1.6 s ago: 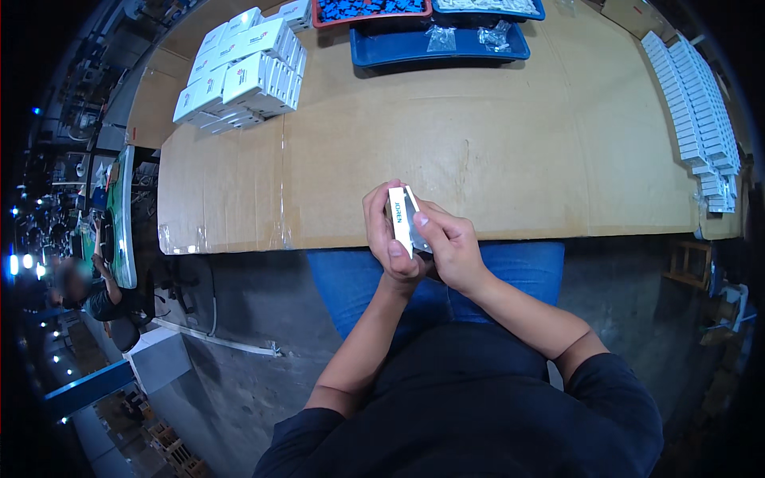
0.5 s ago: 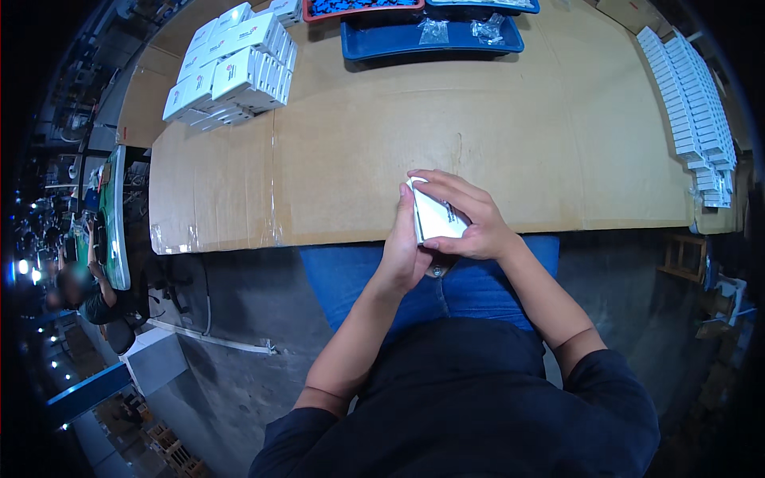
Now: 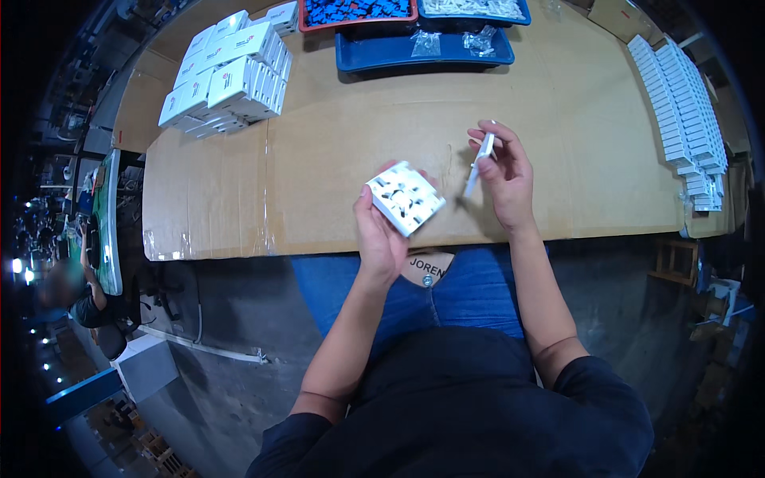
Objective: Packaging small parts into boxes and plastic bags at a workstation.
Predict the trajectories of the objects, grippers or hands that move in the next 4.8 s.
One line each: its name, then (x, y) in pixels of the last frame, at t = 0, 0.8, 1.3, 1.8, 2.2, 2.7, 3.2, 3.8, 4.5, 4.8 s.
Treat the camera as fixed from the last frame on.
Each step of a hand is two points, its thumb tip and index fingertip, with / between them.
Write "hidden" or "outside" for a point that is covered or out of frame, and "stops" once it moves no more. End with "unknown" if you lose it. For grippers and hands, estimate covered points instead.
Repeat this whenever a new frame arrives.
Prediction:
white plastic box base with moulded interior: (405, 198) (384, 177) (378, 155) stops
white square box lid: (479, 164) (445, 143) (443, 132) stops
small clear zip bag: (426, 44) (426, 44) (422, 46) (407, 70) (407, 174) (395, 186) (394, 184) (409, 187) (397, 181) (395, 194)
left hand: (362, 186)/(399, 164) (394, 186)/(387, 164) (401, 192)/(387, 170) (371, 200)/(370, 187) (386, 155)/(397, 171) (356, 166)/(379, 173) (357, 168)/(359, 171) (401, 188)/(401, 186) (394, 188)/(401, 196) (383, 182)/(396, 178)
right hand: (477, 157)/(481, 127) (441, 166)/(445, 151) (431, 44)/(436, 44) (425, 64)/(425, 67) (432, 158)/(424, 159) (429, 168)/(420, 163) (408, 188)/(407, 188) (416, 185)/(416, 186) (426, 184)/(421, 176) (420, 185)/(414, 170)

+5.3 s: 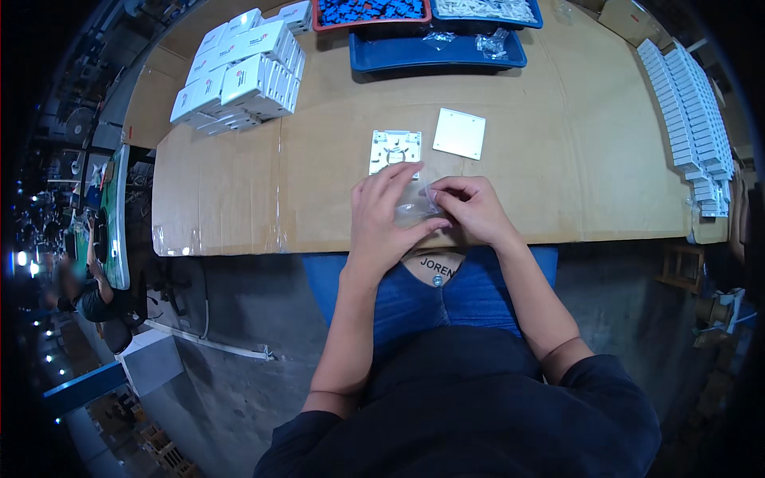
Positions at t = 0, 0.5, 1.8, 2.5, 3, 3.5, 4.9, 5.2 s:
small clear zip bag: (416, 203) (415, 208) (431, 228) (426, 214) stops
small metal screw: hidden hidden hidden hidden hidden hidden (445, 182) (433, 201)
left hand: (433, 211)/(406, 164) (434, 217)/(421, 181) (424, 197)/(445, 211) (409, 184)/(448, 192) (412, 187)/(455, 198) (417, 188)/(459, 200) (414, 178)/(456, 189) (416, 181)/(449, 189)
right hand: (433, 193)/(425, 192) (430, 193)/(420, 190) (437, 194)/(413, 197) (499, 34)/(494, 39) (501, 4)/(494, 2) (495, 9)/(495, 6) (458, 177)/(454, 171) (445, 190)/(437, 189)

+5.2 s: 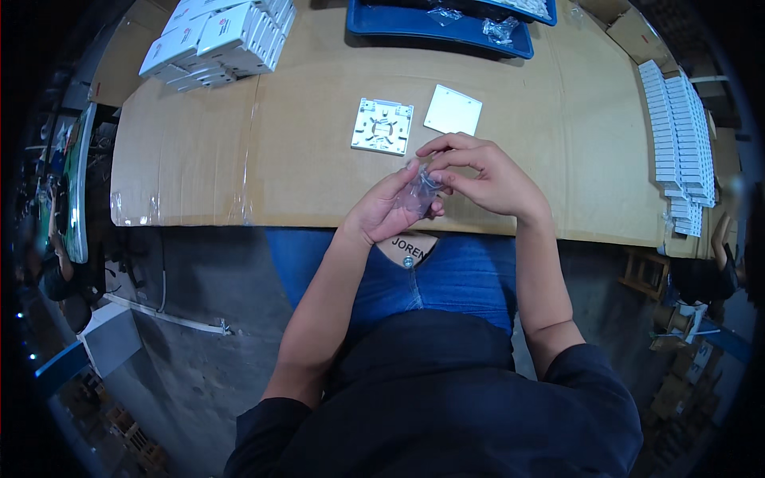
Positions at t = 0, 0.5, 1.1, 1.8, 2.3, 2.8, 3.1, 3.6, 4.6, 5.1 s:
small metal screw: (424, 180) (420, 194) (415, 209) (410, 209) (411, 208) (408, 207) (410, 211) (409, 202) hidden hidden
white plastic wall plug: hidden hidden hidden hidden hidden outside outside (464, 151) (425, 188) (414, 204)
right hand: (439, 171)/(430, 169) (407, 176)/(419, 200) (417, 156)/(416, 177) (480, 43)/(474, 41) outside outside outside (475, 147)/(475, 138) (435, 176)/(428, 179) (416, 168)/(407, 175)

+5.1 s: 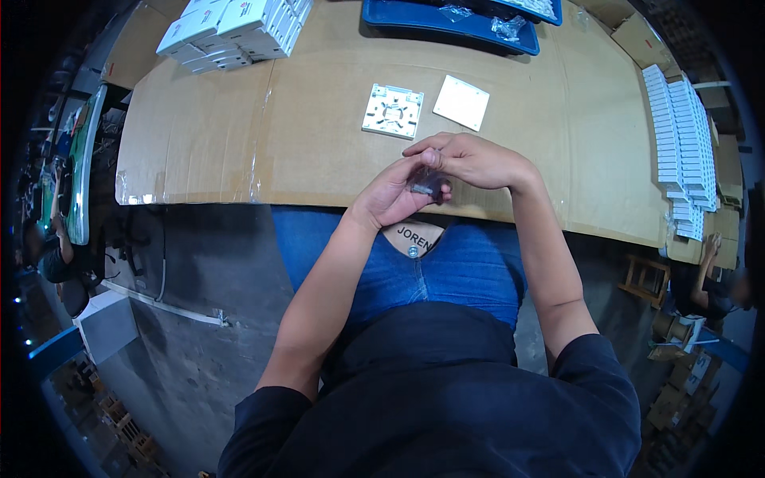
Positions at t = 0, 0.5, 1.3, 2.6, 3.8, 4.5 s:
right hand: (424, 151)/(414, 161) (428, 148)/(419, 161) (548, 0)/outside (475, 136)/(471, 129) (427, 162)/(428, 173) outside

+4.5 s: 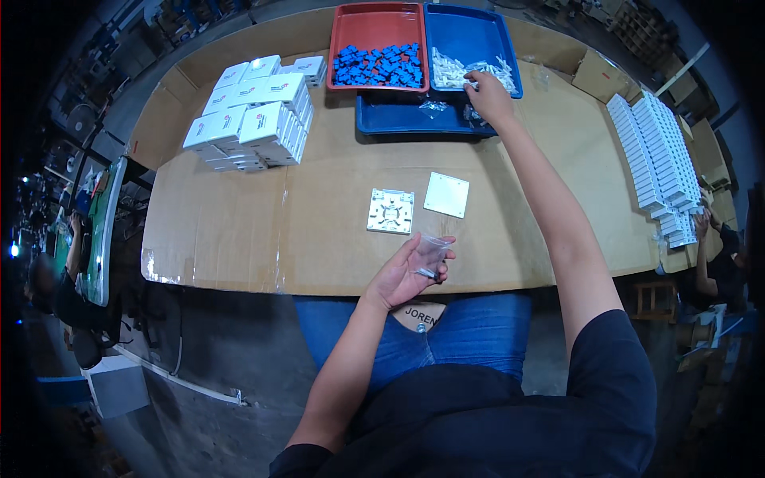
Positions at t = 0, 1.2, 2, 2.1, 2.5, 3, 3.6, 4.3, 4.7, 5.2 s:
small clear zip bag: (429, 257) (427, 255) (428, 264) (427, 261) (424, 260) (426, 261) (425, 257) (428, 257) (424, 255) (427, 241)
white plastic wall plug: hidden (454, 206) (432, 268) (430, 269) hidden hidden hidden hidden hidden hidden
thin clear sleeve tube: hidden hidden hidden hidden hidden hidden hidden hidden (486, 54) (472, 197)
left hand: (416, 232)/(452, 240) (412, 232)/(449, 238) (419, 240)/(445, 245) (416, 237)/(443, 241) (414, 236)/(440, 243) (415, 237)/(441, 243) (410, 235)/(444, 239) (416, 233)/(450, 239) (410, 237)/(441, 237) (405, 221)/(439, 218)
right hand: (467, 85)/(466, 79) (457, 209)/(453, 198) (436, 253)/(433, 256) (433, 246)/(430, 252) (422, 256)/(430, 265) (424, 252)/(427, 257) (456, 142)/(450, 145) (457, 78)/(458, 75) (486, 65)/(482, 64) (486, 195)/(485, 188)

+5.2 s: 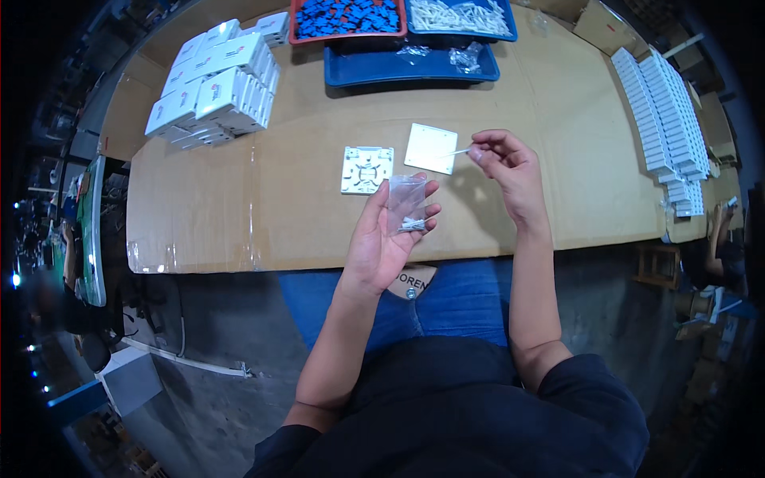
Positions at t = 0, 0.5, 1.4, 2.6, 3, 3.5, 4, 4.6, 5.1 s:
small clear zip bag: (406, 204) (423, 227) (425, 205) (412, 215) (414, 217) (410, 218) (415, 217) (401, 218) (423, 223)
thin clear sleeve tube: (457, 152) (421, 221) hidden hidden hidden hidden hidden hidden hidden
left hand: (378, 184)/(419, 177) (406, 201)/(439, 199) (419, 212)/(437, 209) (403, 210)/(402, 203) (413, 216)/(413, 206) (409, 214)/(409, 207) (400, 210)/(412, 204) (377, 208)/(393, 203) (390, 212)/(403, 207)
right hand: (473, 149)/(472, 141) (436, 203)/(433, 199) (433, 199)/(426, 174) (425, 212)/(424, 204) (425, 212)/(424, 204) (422, 213)/(421, 206) (430, 209)/(430, 208) (418, 209)/(413, 198) (443, 212)/(439, 213)

